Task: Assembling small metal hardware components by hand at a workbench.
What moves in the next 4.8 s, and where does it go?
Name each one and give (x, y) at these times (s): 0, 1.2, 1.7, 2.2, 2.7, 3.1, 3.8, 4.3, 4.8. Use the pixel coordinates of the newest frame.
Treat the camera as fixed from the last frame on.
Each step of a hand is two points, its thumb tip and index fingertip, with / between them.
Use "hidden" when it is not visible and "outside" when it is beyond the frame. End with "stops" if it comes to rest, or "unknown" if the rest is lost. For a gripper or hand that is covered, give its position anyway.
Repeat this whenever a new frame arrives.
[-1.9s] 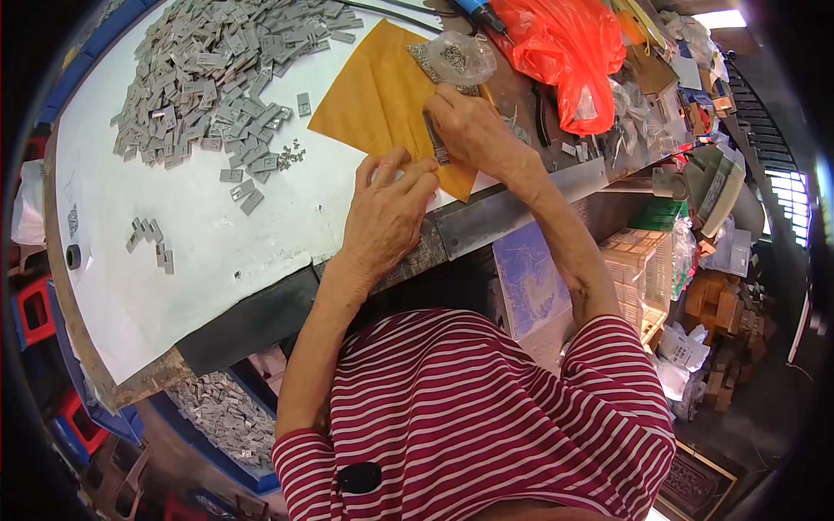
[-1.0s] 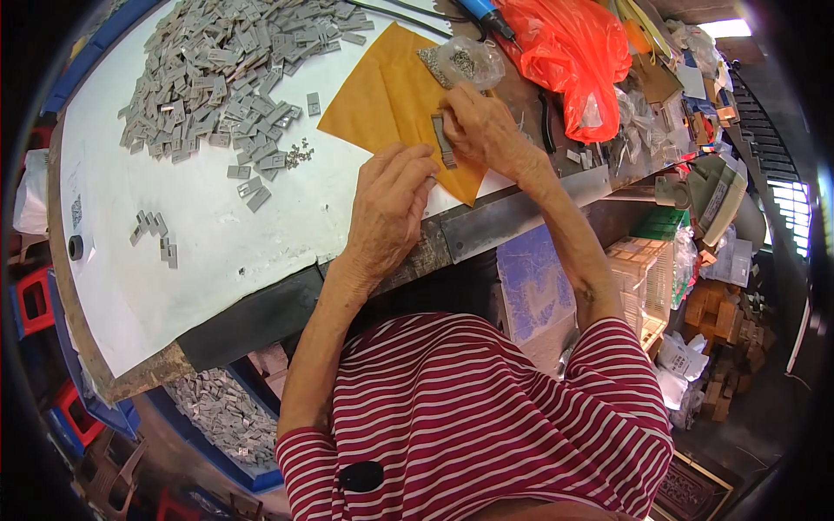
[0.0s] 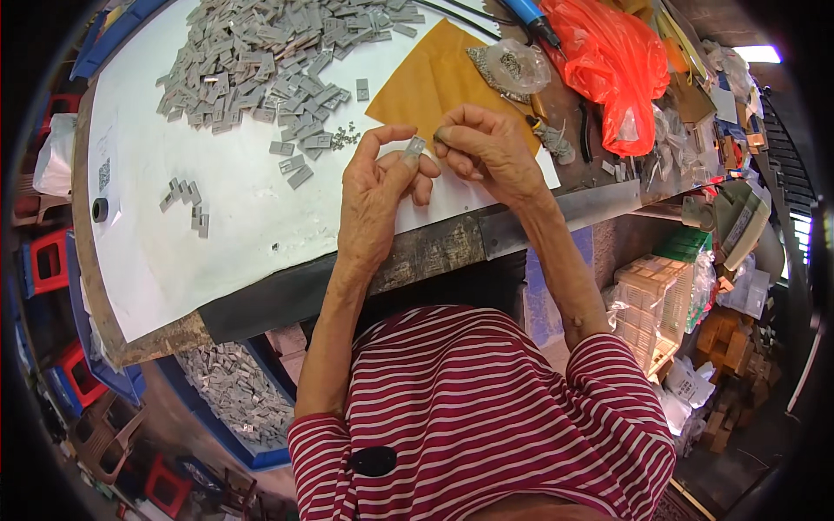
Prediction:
grey rectangular metal plate: (413, 150) (410, 158) (413, 162) (411, 164) (417, 167) (397, 174) (389, 173) (347, 179) (186, 215)
tiny metal clip: (437, 135) (426, 155) (424, 162) hidden hidden hidden hidden hidden hidden
left hand: (414, 153)/(417, 134) (406, 162)/(407, 141) (411, 165)/(413, 148) (410, 166)/(409, 153) (416, 177)/(414, 163) (397, 186)/(390, 169) (389, 183)/(379, 169) (355, 191)/(345, 178) (192, 221)/(186, 219)
right hand: (445, 129)/(439, 136) (432, 155)/(431, 154) (432, 160)/(431, 157) (426, 161)/(424, 160) (432, 158)/(430, 158) (411, 159)/(409, 163) (402, 161)/(395, 162) stops

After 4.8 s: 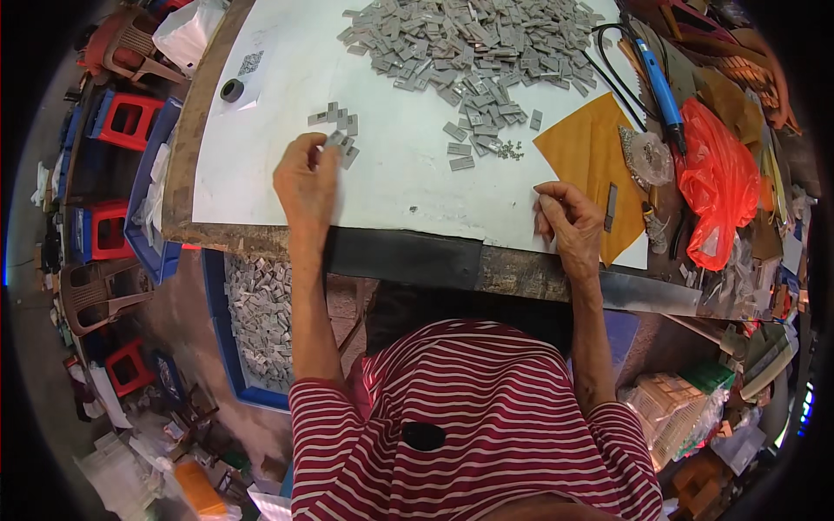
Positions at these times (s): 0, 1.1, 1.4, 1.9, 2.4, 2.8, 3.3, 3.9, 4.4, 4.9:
grey rectangular metal plate: (461, 164) (461, 163) (461, 162) (466, 181) (477, 184) stops
left hand: (333, 149)/(326, 145) (443, 171)/(447, 158) (451, 174)/(451, 162) (459, 184)/(461, 176) (463, 189)/(462, 179) unknown
right hand: (544, 199)/(537, 191) (616, 504)/outside outside (615, 473)/(657, 468) (624, 196)/(625, 190) (614, 190)/(616, 183) (613, 192)/(617, 186) (616, 193)/(619, 186) (619, 193)/(623, 188) (627, 196)/(630, 193)

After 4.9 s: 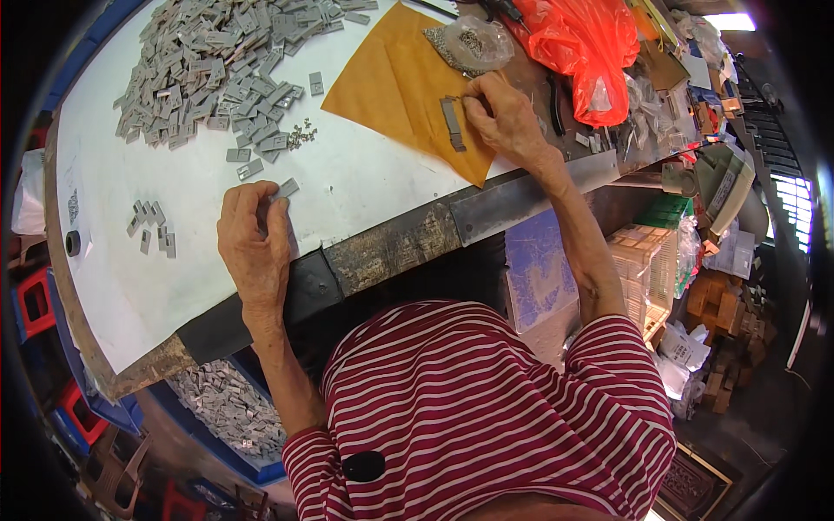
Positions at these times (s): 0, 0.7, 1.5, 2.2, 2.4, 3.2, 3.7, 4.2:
grey rectangular metal plate: (285, 190) (291, 188) (326, 186) (334, 197) (336, 202) (337, 197) (325, 193) (314, 198)
tiny metal clip: (456, 98) (389, 140) (332, 181) (335, 191) (338, 198) (337, 193) (333, 186) hidden
left hand: (278, 204)/(271, 192) (278, 204)/(275, 191) (310, 199)/(315, 188) (316, 198)/(324, 191) (320, 200)/(329, 193) (321, 194)/(330, 189) (329, 205)/(320, 182) (318, 209)/(310, 189)
right hand: (470, 98)/(473, 93) (399, 133)/(395, 138) (338, 185)/(337, 177) (346, 192)/(341, 185) (349, 197)/(346, 190) (348, 194)/(345, 188) (343, 184)/(339, 180) (330, 186)/(328, 184)

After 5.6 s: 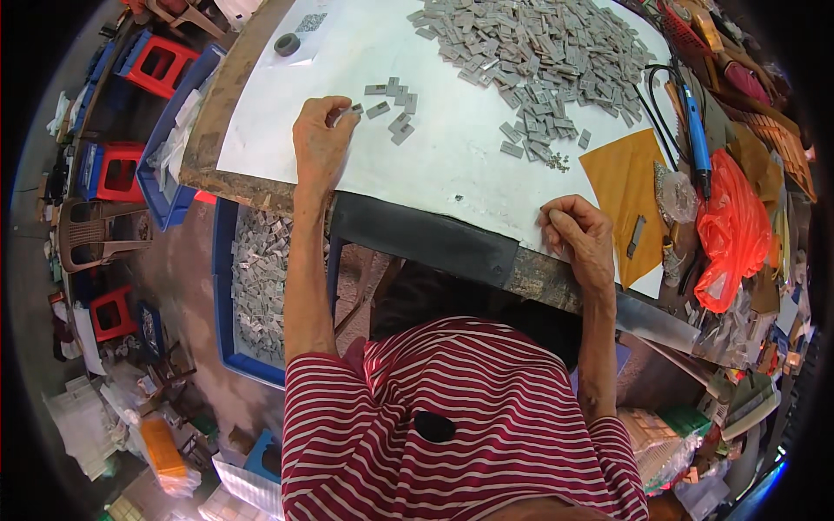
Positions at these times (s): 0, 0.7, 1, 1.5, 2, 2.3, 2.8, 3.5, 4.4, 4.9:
grey rectangular metal plate: (352, 111) (354, 111) (356, 111) (432, 153) (531, 213) (530, 213) (534, 215) (538, 213) (531, 204) (437, 154)
left hand: (354, 118)/(347, 105) (351, 117)/(347, 103) (353, 116)/(348, 108) (426, 163)/(421, 148) (523, 219)/(528, 204) (524, 220)/(530, 206) (533, 222)/(533, 208) (536, 217)/(537, 207) (529, 215)/(529, 197) (436, 166)/(429, 151)

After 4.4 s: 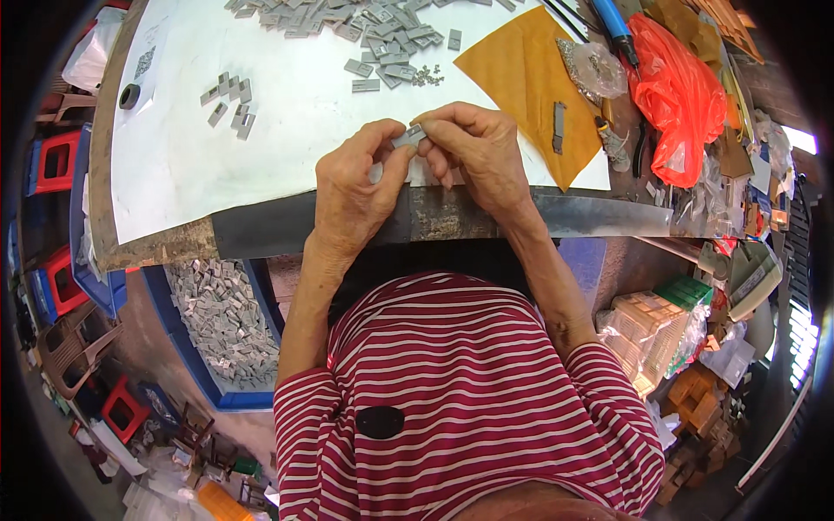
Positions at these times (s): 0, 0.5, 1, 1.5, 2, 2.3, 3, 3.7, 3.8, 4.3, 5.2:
grey rectangular metal plate: (409, 137) (284, 130) (201, 123) (205, 121) (209, 117) (213, 111) (201, 117) stops
left hand: (408, 151)/(401, 130) (284, 144)/(273, 133) (200, 130)/(192, 127) (200, 129)/(194, 121) (200, 125)/(195, 115) (202, 121)/(198, 109) (350, 101)/(353, 85) (356, 101)/(361, 84) (356, 102)/(360, 85) (356, 109)/(361, 95) unknown
right hand: (428, 125)/(416, 130) (429, 140)/(410, 145) (429, 164)/(412, 166) (429, 170)/(412, 172) (429, 172)/(411, 174) (432, 175)/(416, 175) (439, 187)/(422, 186) (581, 139)/(573, 131) (584, 126)/(581, 116) (564, 116)/(567, 108) (567, 111)/(572, 105)

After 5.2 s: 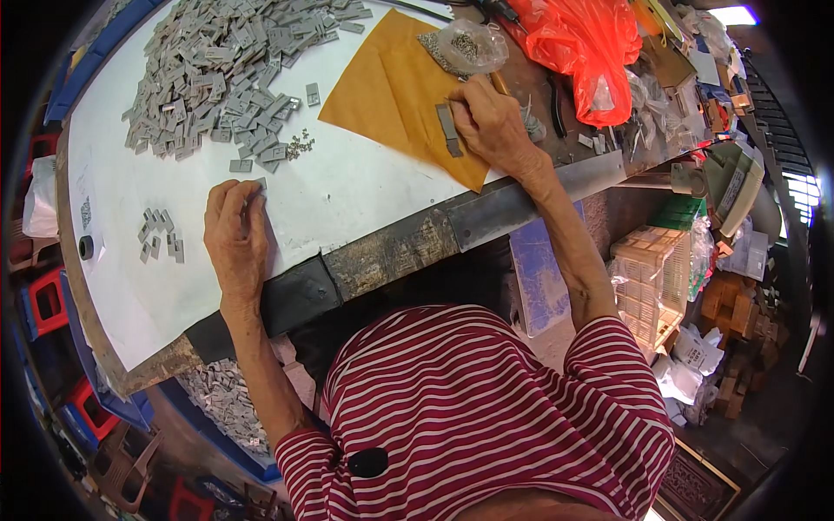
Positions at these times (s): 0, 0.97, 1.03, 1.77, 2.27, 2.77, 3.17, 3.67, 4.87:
grey rectangular metal plate: hidden hidden (262, 184) (263, 182) (266, 181) (268, 182) (267, 192) (284, 202) (324, 201)
tiny metal clip: hidden hidden hidden (386, 161) (356, 190) (342, 201) (343, 200) (334, 198) (324, 199)
right hand: (457, 104)/(458, 96) (423, 133)/(423, 125) (423, 136)/(423, 129) (396, 160)/(392, 164) (362, 182)/(363, 190) (347, 196)/(349, 200) (348, 199)/(351, 199) (339, 199)/(341, 197) (329, 201)/(328, 197)

